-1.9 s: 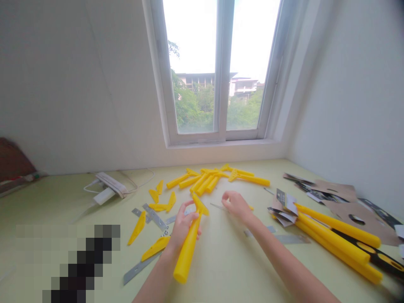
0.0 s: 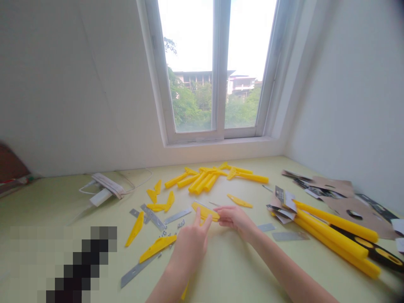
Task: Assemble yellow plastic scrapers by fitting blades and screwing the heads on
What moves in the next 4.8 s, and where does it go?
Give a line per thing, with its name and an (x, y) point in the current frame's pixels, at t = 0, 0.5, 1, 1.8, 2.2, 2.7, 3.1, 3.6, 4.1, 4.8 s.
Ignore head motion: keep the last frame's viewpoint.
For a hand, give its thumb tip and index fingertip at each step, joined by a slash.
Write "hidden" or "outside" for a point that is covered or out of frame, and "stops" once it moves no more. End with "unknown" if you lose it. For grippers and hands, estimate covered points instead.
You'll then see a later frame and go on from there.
yellow scraper handle: (201, 226) (202, 224) (204, 225) (189, 247) (174, 227) (180, 231) (186, 236) (192, 243) (218, 232) (222, 270)
metal scraper blade: (206, 207) (207, 204) (209, 206) (212, 202) (213, 202) (213, 203) (216, 196) (214, 202) (230, 189) (230, 196)
yellow scraper clamp plate: (206, 212) (206, 210) (207, 214) (198, 205) (180, 195) (183, 200) (196, 200) (208, 204) (224, 223) (220, 224)
left hand: (202, 232)/(210, 215) (202, 233)/(212, 211) (203, 235)/(212, 218) (197, 222)/(199, 208) (178, 204)/(178, 199) (182, 209)/(181, 202) (193, 212)/(193, 202) (205, 219)/(207, 207) (217, 240)/(225, 228) (218, 227)/(216, 231)
right hand: (218, 213)/(214, 211) (217, 212)/(216, 211) (219, 211)/(220, 211) (219, 205)/(222, 207) (221, 206)/(223, 207) (221, 206)/(222, 206) (219, 209)/(217, 205) (218, 207)/(215, 206) (230, 199)/(225, 196) (237, 204)/(234, 201)

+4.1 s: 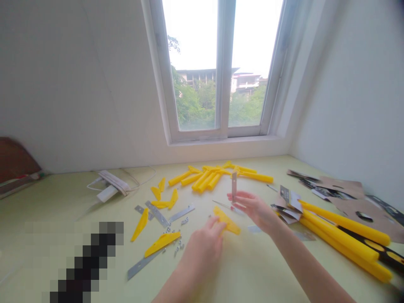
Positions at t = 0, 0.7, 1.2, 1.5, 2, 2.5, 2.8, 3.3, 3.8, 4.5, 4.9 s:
yellow scraper handle: (222, 229) (225, 267) (225, 267) (225, 267) (225, 267) (225, 267) (225, 267) (225, 267) (222, 275) (223, 265) (223, 265)
metal scraper blade: (234, 187) (234, 195) (232, 198) (232, 196) (213, 218) (213, 222) (216, 225) (221, 218) (225, 215) (218, 208) (214, 212)
yellow scraper clamp plate: (227, 221) (225, 223) (202, 212) (190, 206) (174, 198) (183, 204) (188, 217) (199, 248) stops
left hand: (221, 237)/(229, 226) (222, 225)/(220, 229) unknown
right hand: (234, 198)/(229, 195) (240, 203)/(238, 200) (238, 203)/(237, 202) (240, 201)/(237, 200) (225, 217)/(222, 219) (223, 227)/(222, 226) (229, 230)/(229, 231) (232, 224)/(232, 226) (235, 207)/(236, 210) (230, 207)/(228, 212) (227, 210)/(229, 216)

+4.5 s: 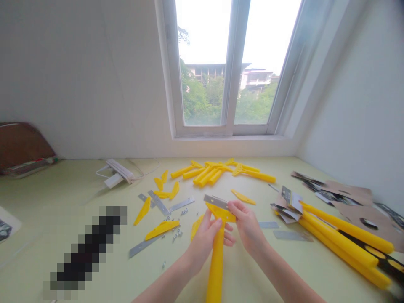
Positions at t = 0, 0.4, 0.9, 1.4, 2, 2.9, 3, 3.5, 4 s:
yellow scraper handle: (218, 252) (217, 252) (220, 250) (219, 248) (224, 249) (226, 251) (226, 251) (227, 253) (229, 253)
metal scraper blade: (217, 202) (213, 205) (214, 207) (210, 203) (211, 205) (212, 207) (212, 207) (214, 210) (215, 210)
left hand: (221, 218)/(221, 209) (210, 210)/(217, 208) (209, 206)/(214, 207) (202, 202)/(203, 204) (203, 204)/(208, 206) (205, 205)/(208, 209) (205, 205)/(208, 209) (207, 207)/(209, 213) (207, 208)/(211, 213)
right hand: (229, 202)/(227, 207) (226, 204)/(227, 210) (227, 205)/(229, 208) (228, 204)/(227, 205) (228, 206)/(227, 211) (229, 207)/(227, 212) (229, 208)/(227, 213) (228, 211)/(228, 214) (229, 211)/(229, 214)

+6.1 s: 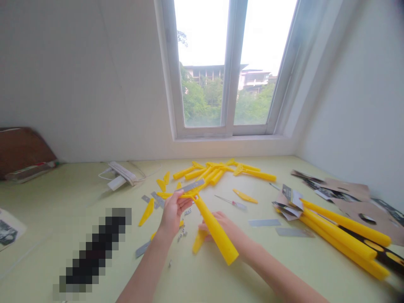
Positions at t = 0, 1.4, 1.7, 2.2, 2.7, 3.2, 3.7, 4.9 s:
yellow scraper handle: (213, 224) (217, 249) (217, 254) (220, 253) (219, 251) (220, 250) (222, 249) (225, 249)
metal scraper blade: (193, 186) (210, 203) (206, 204) (207, 204) (208, 203) stops
yellow scraper clamp plate: hidden (222, 195) (213, 210) stops
left hand: (185, 192)/(188, 191) (201, 202)/(208, 206) (207, 207)/(216, 211) (206, 204)/(218, 210) (203, 206)/(216, 210) (203, 205)/(215, 208) (199, 199)/(214, 207) (203, 203)/(216, 206)

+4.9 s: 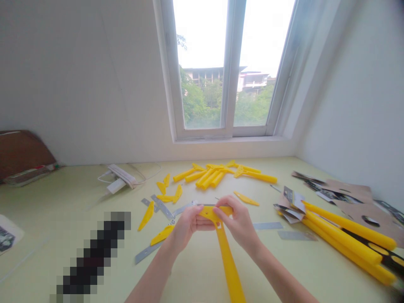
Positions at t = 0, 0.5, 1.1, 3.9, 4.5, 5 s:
yellow scraper handle: (227, 253) (227, 252) (221, 248) (210, 255) (210, 258) (210, 259)
metal scraper blade: (211, 205) (211, 204) (212, 199) (228, 212) (213, 205) (214, 207)
yellow scraper clamp plate: (215, 213) (214, 210) (213, 207) (225, 217) (222, 221) (222, 222)
left hand: (203, 206)/(216, 209) (207, 210)/(216, 207) (207, 205)/(215, 203) (221, 217)/(232, 227) (221, 219)/(228, 226) (222, 219)/(228, 224)
right hand: (217, 207)/(218, 209) (219, 205)/(218, 204) (223, 205)/(220, 201) unknown

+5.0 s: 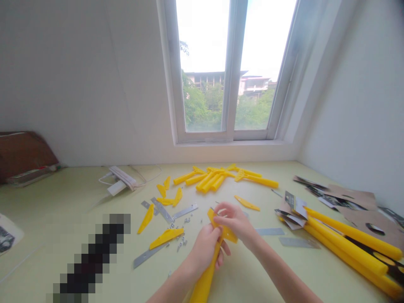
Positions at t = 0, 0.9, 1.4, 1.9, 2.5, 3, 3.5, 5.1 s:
yellow scraper handle: (210, 265) (213, 265) (207, 263) (202, 258) (203, 260) (202, 261) (204, 261) (208, 265)
metal scraper blade: (214, 211) (233, 222) (225, 216) (210, 206) (208, 207) (210, 207) (211, 207) (219, 211)
yellow scraper clamp plate: (222, 227) (230, 227) (223, 222) (208, 212) (208, 212) (209, 213) (210, 213) (218, 217)
left hand: (222, 224)/(228, 229) (224, 225)/(235, 246) (217, 220)/(228, 232) (208, 211)/(215, 219) (211, 214)/(217, 220) (212, 212)/(217, 221) (212, 213)/(219, 222) (217, 218)/(225, 225)

